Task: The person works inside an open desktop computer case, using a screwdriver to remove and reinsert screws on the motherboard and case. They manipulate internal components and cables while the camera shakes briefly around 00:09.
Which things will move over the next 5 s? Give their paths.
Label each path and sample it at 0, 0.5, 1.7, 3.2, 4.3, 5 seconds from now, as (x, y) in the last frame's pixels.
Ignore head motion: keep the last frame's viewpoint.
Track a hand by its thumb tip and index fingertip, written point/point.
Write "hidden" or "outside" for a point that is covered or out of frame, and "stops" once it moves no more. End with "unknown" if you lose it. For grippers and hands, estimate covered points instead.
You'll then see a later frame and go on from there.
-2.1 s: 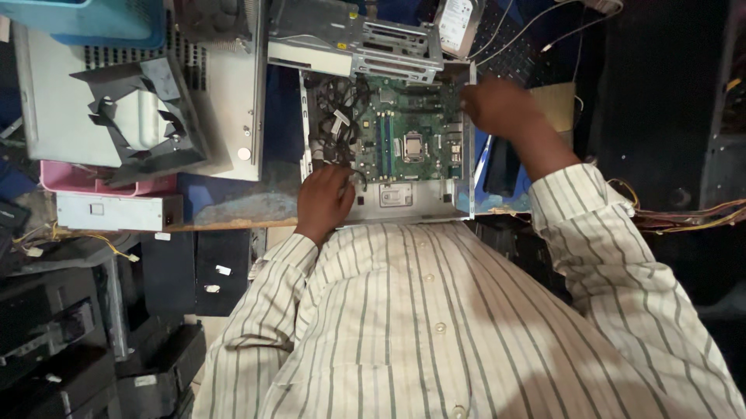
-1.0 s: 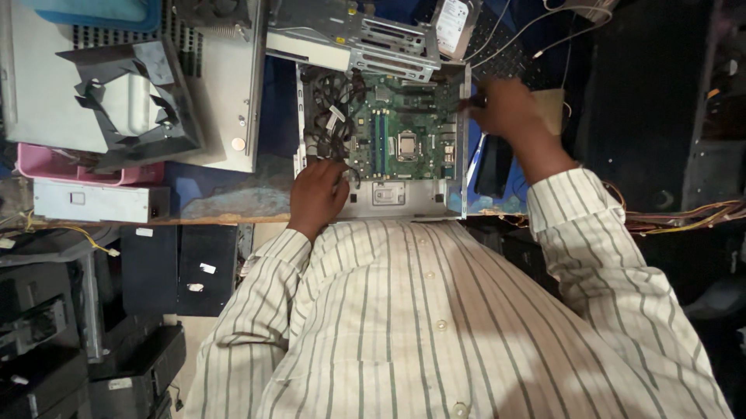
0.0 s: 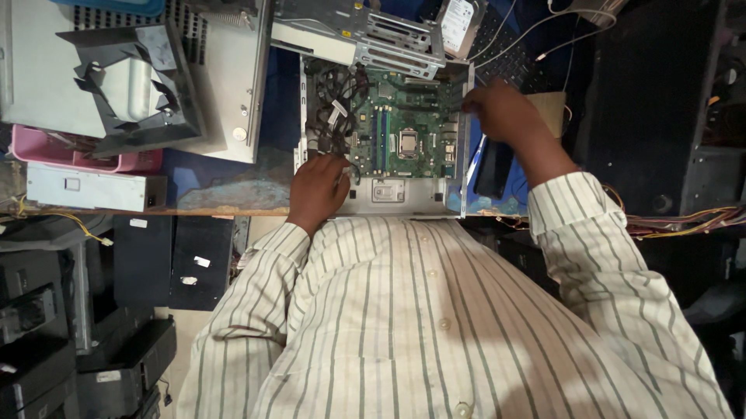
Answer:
screwdriver with red and blue handle: (466, 107) (465, 93) (466, 107) (467, 113) (465, 107) (461, 187)
left hand: (346, 177)/(346, 166) (345, 178)/(346, 165) (345, 179)/(344, 168) (346, 187)/(345, 178) (346, 184)/(347, 173) (400, 166)/(407, 146)
right hand: (477, 114)/(466, 107) (471, 109)/(463, 86) (465, 106)/(494, 109) (468, 109)/(482, 116) (495, 118)/(466, 107) (478, 217)/(492, 195)

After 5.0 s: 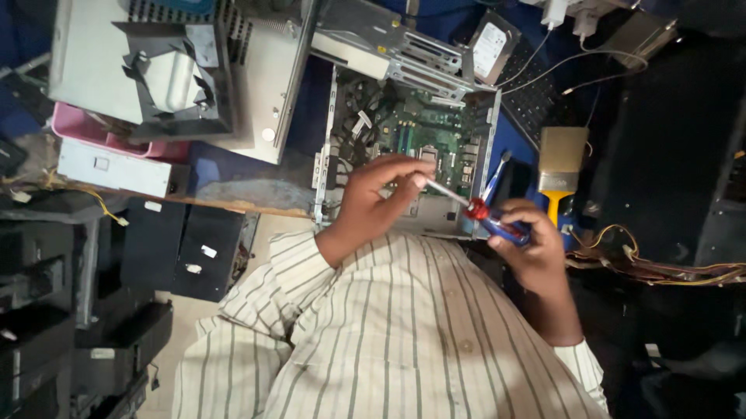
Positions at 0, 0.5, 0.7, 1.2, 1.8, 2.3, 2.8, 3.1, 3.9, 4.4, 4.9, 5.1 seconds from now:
screwdriver with red and blue handle: (477, 209) (462, 233) (455, 238) (451, 241) (467, 246) (457, 244) (468, 217) (476, 205) (435, 228) (427, 232) stops
left hand: (420, 182)/(429, 163) (433, 217)/(433, 204) (431, 220)/(421, 208) (427, 213)/(424, 201) (432, 214)/(432, 209) (416, 215)/(416, 211) (352, 193)/(354, 185) (352, 192)/(349, 183) (359, 193)/(352, 181) (364, 193)/(360, 181) (363, 192)/(356, 188) (362, 194)/(355, 187)
right hand: (489, 240)/(506, 220) (475, 260)/(487, 237) (467, 263)/(473, 239) (465, 260)/(454, 239) (474, 257)/(466, 241) (467, 253)/(458, 245) (473, 227)/(467, 226) (460, 220)/(461, 220) (426, 235)/(438, 221) (422, 236)/(435, 224) stops

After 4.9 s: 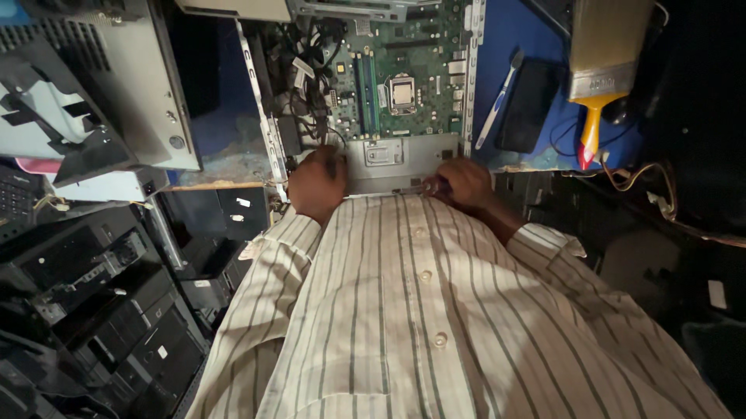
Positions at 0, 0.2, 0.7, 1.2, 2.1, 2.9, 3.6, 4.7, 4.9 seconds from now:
screwdriver with red and blue handle: (428, 186) (428, 186) (432, 185) (434, 185) (439, 192) (450, 170) (442, 152) (434, 143) (433, 143)
left hand: (340, 158)/(335, 151) (341, 159)/(334, 150) (341, 157)/(336, 151) (341, 151)/(337, 145) (347, 145)/(343, 138) (337, 152)/(334, 147) (257, 177)/(248, 158) (109, 117)/(102, 115) (111, 115)/(103, 118)
right hand: (425, 189)/(442, 176) (427, 187)/(441, 175) (430, 181)/(441, 174) (432, 181)/(443, 176) (445, 193)/(450, 192) (445, 174)/(448, 162) (436, 160)/(441, 147) (442, 155)/(448, 141) (441, 156)/(446, 141)

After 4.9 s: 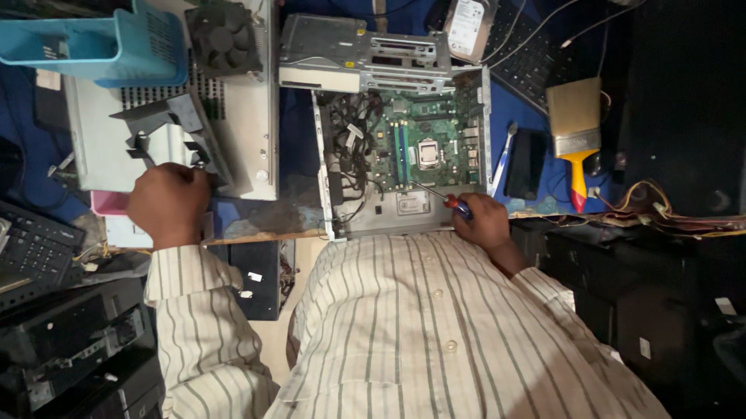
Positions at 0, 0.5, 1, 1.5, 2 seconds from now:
screwdriver with red and blue handle: (450, 200) (449, 200) (447, 195) (436, 214) (429, 219)
small silver screw: hidden hidden (374, 208) (369, 186) (370, 191)
left hand: (199, 172)/(189, 175) (178, 189)/(177, 200) (367, 213)/(367, 200) (365, 197)/(361, 189) (366, 198)/(359, 190)
right hand: (456, 211)/(461, 198) (455, 209)/(460, 198) (451, 212)/(454, 194) (438, 235)/(442, 214) (436, 242)/(433, 220)

